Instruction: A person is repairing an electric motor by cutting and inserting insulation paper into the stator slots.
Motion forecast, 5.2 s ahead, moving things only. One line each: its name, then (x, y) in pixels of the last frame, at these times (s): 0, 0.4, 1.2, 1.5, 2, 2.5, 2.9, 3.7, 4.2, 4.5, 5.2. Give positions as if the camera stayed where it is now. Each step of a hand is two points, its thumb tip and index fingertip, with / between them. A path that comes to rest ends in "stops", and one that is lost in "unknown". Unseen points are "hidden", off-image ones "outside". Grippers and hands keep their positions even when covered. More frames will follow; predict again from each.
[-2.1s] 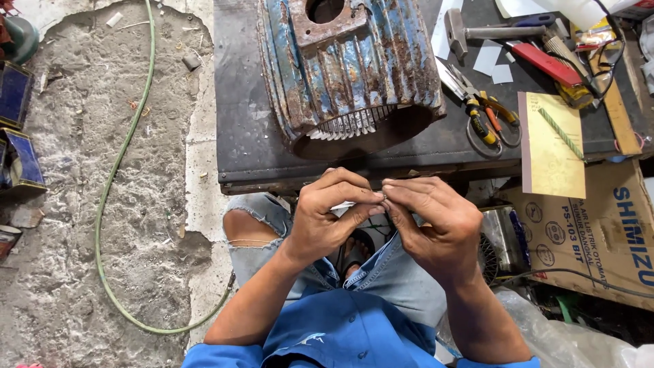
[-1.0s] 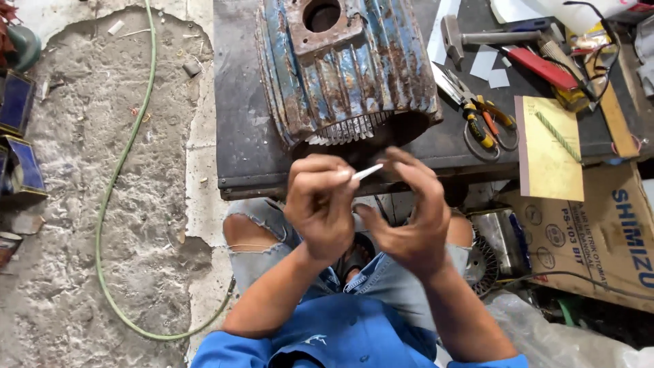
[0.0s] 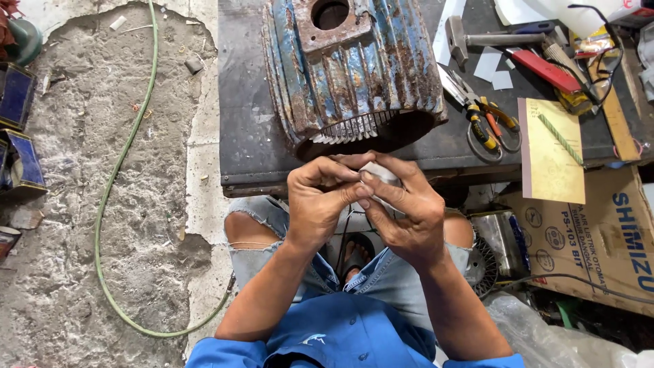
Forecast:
white insulation paper strip: (382, 184) (380, 200) (403, 170) (380, 138) (376, 135) hidden hidden hidden hidden hidden hidden
left hand: (374, 188)/(359, 175) (368, 202)/(354, 185) (346, 136)/(340, 125) (343, 119)/(337, 73) (345, 114)/(339, 79) (339, 122)/(335, 87) (338, 120)/(334, 87) (335, 118)/(335, 89) (342, 119)/(335, 90) (351, 169)/(360, 186) (359, 151)/(373, 127)
right hand: (362, 191)/(362, 178) (359, 203)/(359, 197) (386, 148)/(390, 146) (382, 140)/(382, 134) (380, 136)/(378, 134) (385, 134)/(376, 131) (381, 133)/(381, 130) (379, 134)/(378, 137) (378, 137)/(383, 128) (369, 147)/(375, 136) (377, 142)/(373, 136)

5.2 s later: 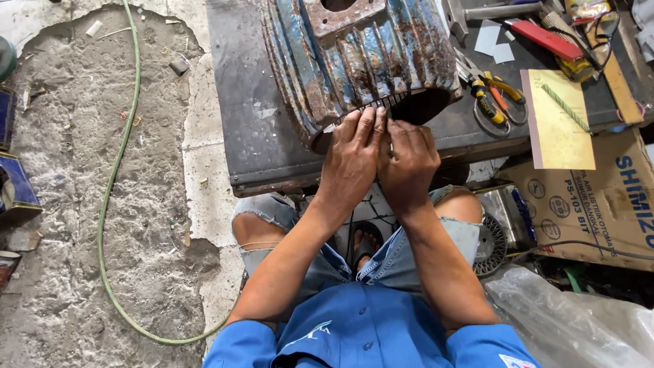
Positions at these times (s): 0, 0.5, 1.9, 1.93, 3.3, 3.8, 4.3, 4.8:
left hand: (372, 137)/(384, 111) (378, 133)/(383, 107) (376, 127)/(383, 99) (376, 126)/(382, 98) (370, 115)/(378, 100) (369, 108)/(376, 88) (368, 145)/(375, 107) (368, 148)/(379, 112)
right hand: (390, 127)/(386, 121) (387, 125)/(397, 115) (390, 145)/(399, 141) (391, 143)/(398, 139) (389, 139)/(393, 130) (404, 126)/(399, 122) stops

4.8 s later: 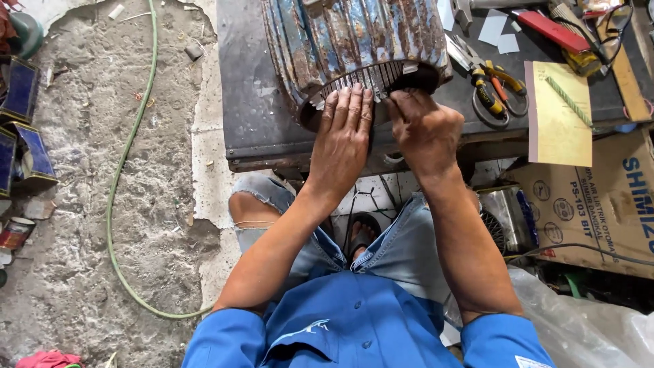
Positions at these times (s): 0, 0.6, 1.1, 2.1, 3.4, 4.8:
left hand: (359, 127)/(370, 91) (365, 117)/(369, 89) (374, 68)/(375, 74) (328, 122)/(332, 124) (374, 86)/(373, 80) (378, 139)/(351, 88)
right hand: (393, 102)/(396, 103) (390, 98)/(393, 99) (388, 97)/(393, 99) (391, 99)/(391, 102) (463, 92)/(462, 88) (496, 89)/(501, 92)

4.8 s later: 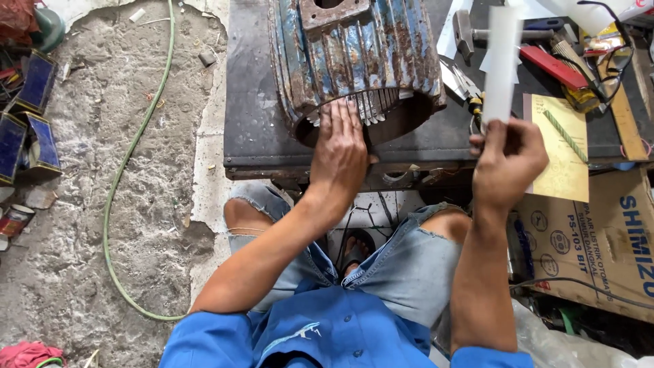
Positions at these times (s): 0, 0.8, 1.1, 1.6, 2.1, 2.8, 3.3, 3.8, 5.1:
white insulation paper strip: (501, 70) (342, 192) (329, 195) (333, 187) (358, 183) (364, 186) (354, 185) (354, 176) (354, 194)
left hand: (375, 158)/(351, 106) (370, 182)/(381, 173) (358, 183)/(366, 175) (349, 186)/(342, 157) (354, 176)/(359, 174) (358, 179)/(365, 179) (357, 171)/(363, 169) (358, 174)/(362, 169) (365, 183)/(366, 172)
right hand: (493, 118)/(497, 121) (394, 201)/(382, 197) (376, 193)/(378, 187) (370, 184)/(371, 178) (364, 183)/(363, 177) (373, 189)/(368, 185) (367, 185)/(364, 178) (362, 180)/(358, 175) (372, 182)/(369, 179)

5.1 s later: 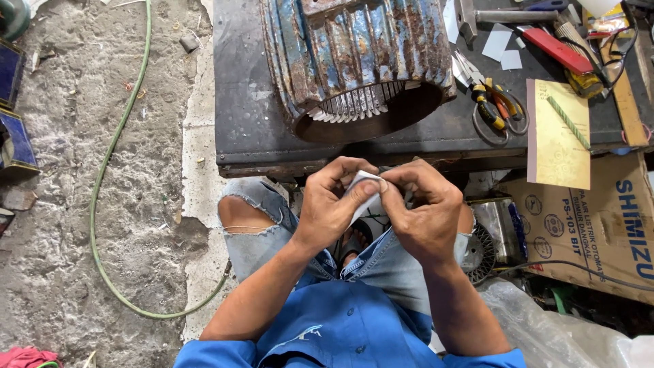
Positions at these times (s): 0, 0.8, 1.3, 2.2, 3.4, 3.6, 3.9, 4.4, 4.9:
white insulation paper strip: (363, 194) (368, 194) (370, 194) (355, 174) (380, 178) (383, 181) (380, 182) (375, 178) (375, 177)
left hand: (376, 183)/(376, 170) (372, 173)/(373, 169) (379, 175)/(378, 171) (371, 163)/(339, 111) (378, 171)/(385, 169) (380, 173)/(387, 172) (378, 173)/(386, 172) (381, 171)/(384, 168) (377, 168)/(381, 165)
right hand: (381, 180)/(379, 178) (378, 180)/(380, 170) (383, 179)/(384, 176) (369, 188)/(370, 185) (392, 175)/(388, 173) (396, 178)/(386, 174) (388, 186)/(386, 178) (381, 178)/(380, 174) (386, 178)/(383, 174)

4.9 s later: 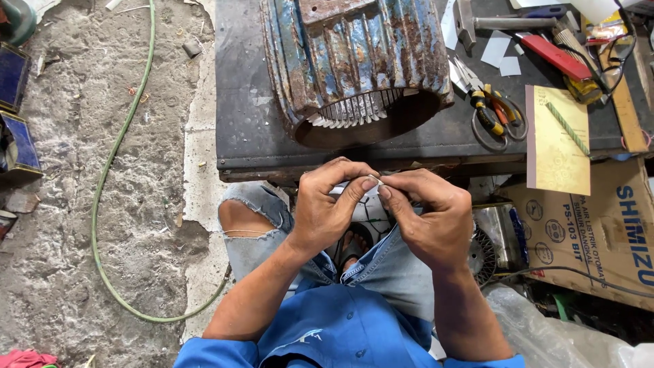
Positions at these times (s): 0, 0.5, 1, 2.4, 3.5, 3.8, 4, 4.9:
white insulation paper strip: (372, 184) (374, 184) (374, 188) (361, 225) (326, 167) (323, 174) (323, 168) (282, 171)
left hand: (374, 175)/(378, 172) (374, 174)/(375, 168) (375, 176)/(378, 172) (381, 202)/(386, 202) (366, 181)/(363, 167) (377, 194)/(379, 178) (381, 206)/(378, 179) (342, 191)/(346, 189)
right hand: (383, 184)/(380, 181) (388, 183)/(386, 176) (386, 192)/(387, 182) (388, 205)/(391, 207) (375, 189)/(376, 181) (379, 190)/(382, 188) (376, 195)/(377, 190) (496, 98)/(495, 98)

